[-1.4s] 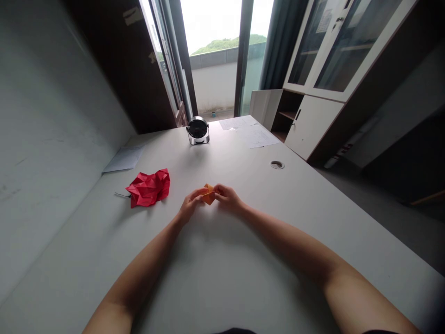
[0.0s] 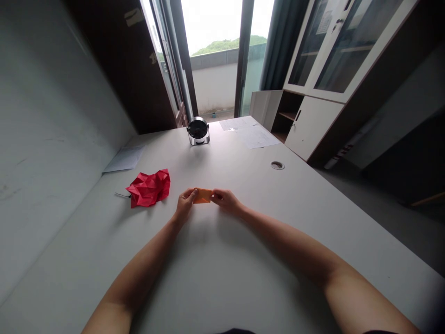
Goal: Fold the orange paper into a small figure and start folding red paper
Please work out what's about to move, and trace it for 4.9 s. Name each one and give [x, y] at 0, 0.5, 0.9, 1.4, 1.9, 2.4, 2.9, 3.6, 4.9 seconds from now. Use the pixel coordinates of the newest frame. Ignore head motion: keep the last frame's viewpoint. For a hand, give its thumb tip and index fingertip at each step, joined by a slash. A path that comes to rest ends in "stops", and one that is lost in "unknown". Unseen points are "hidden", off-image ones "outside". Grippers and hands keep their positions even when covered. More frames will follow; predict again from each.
orange folded paper: [202, 196] [207, 197] [207, 198] [207, 195] [207, 196] [210, 196] [214, 196] [208, 197] [207, 202]
left hand: [197, 191]/[199, 194] [204, 195]/[205, 197] [204, 195]/[202, 194] [202, 194]/[204, 196] [204, 196]/[206, 196] [204, 197]/[207, 199] [208, 201]/[207, 196] [205, 198]/[206, 196] [204, 199]/[204, 200]
right hand: [212, 199]/[212, 201] [211, 196]/[210, 190] [210, 196]/[208, 197] [211, 196]/[207, 196] [212, 196]/[208, 198] [214, 197]/[210, 195] [214, 196]/[214, 196] [213, 195]/[212, 195] [210, 200]/[211, 200]

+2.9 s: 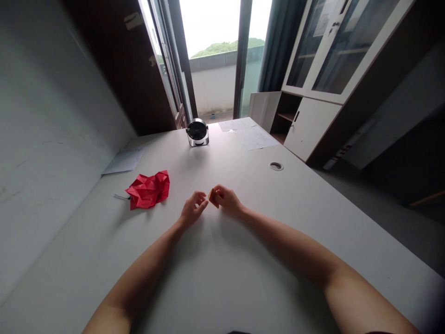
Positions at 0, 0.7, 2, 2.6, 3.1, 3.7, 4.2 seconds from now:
orange folded paper: [213, 198] [208, 198] [207, 204] [206, 203] [206, 199] stops
left hand: [208, 202]/[207, 197] [205, 199]/[205, 198] [203, 201]/[204, 201] [201, 199]/[201, 200] [199, 196]/[198, 196] stops

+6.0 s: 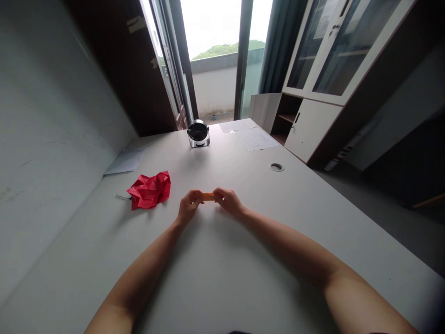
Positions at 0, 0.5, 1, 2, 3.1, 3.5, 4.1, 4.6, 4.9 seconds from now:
left hand: [202, 197]/[201, 193] [205, 200]/[207, 199] [208, 202]/[207, 203] [207, 202]/[208, 204] [198, 195]/[200, 194] [202, 198]/[203, 200] stops
right hand: [214, 196]/[214, 198] [212, 199]/[213, 201] [210, 202]/[213, 204] [212, 202]/[215, 204] [214, 200]/[217, 203] stops

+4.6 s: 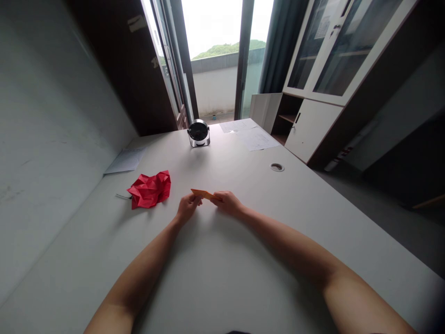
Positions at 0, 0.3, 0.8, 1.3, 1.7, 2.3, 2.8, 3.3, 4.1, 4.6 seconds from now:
right hand: [213, 200]/[220, 204] [213, 201]/[220, 204] [214, 200]/[210, 197] [214, 200]/[209, 195] [214, 200]/[209, 196] [213, 200]/[210, 198] [212, 200]/[213, 203] stops

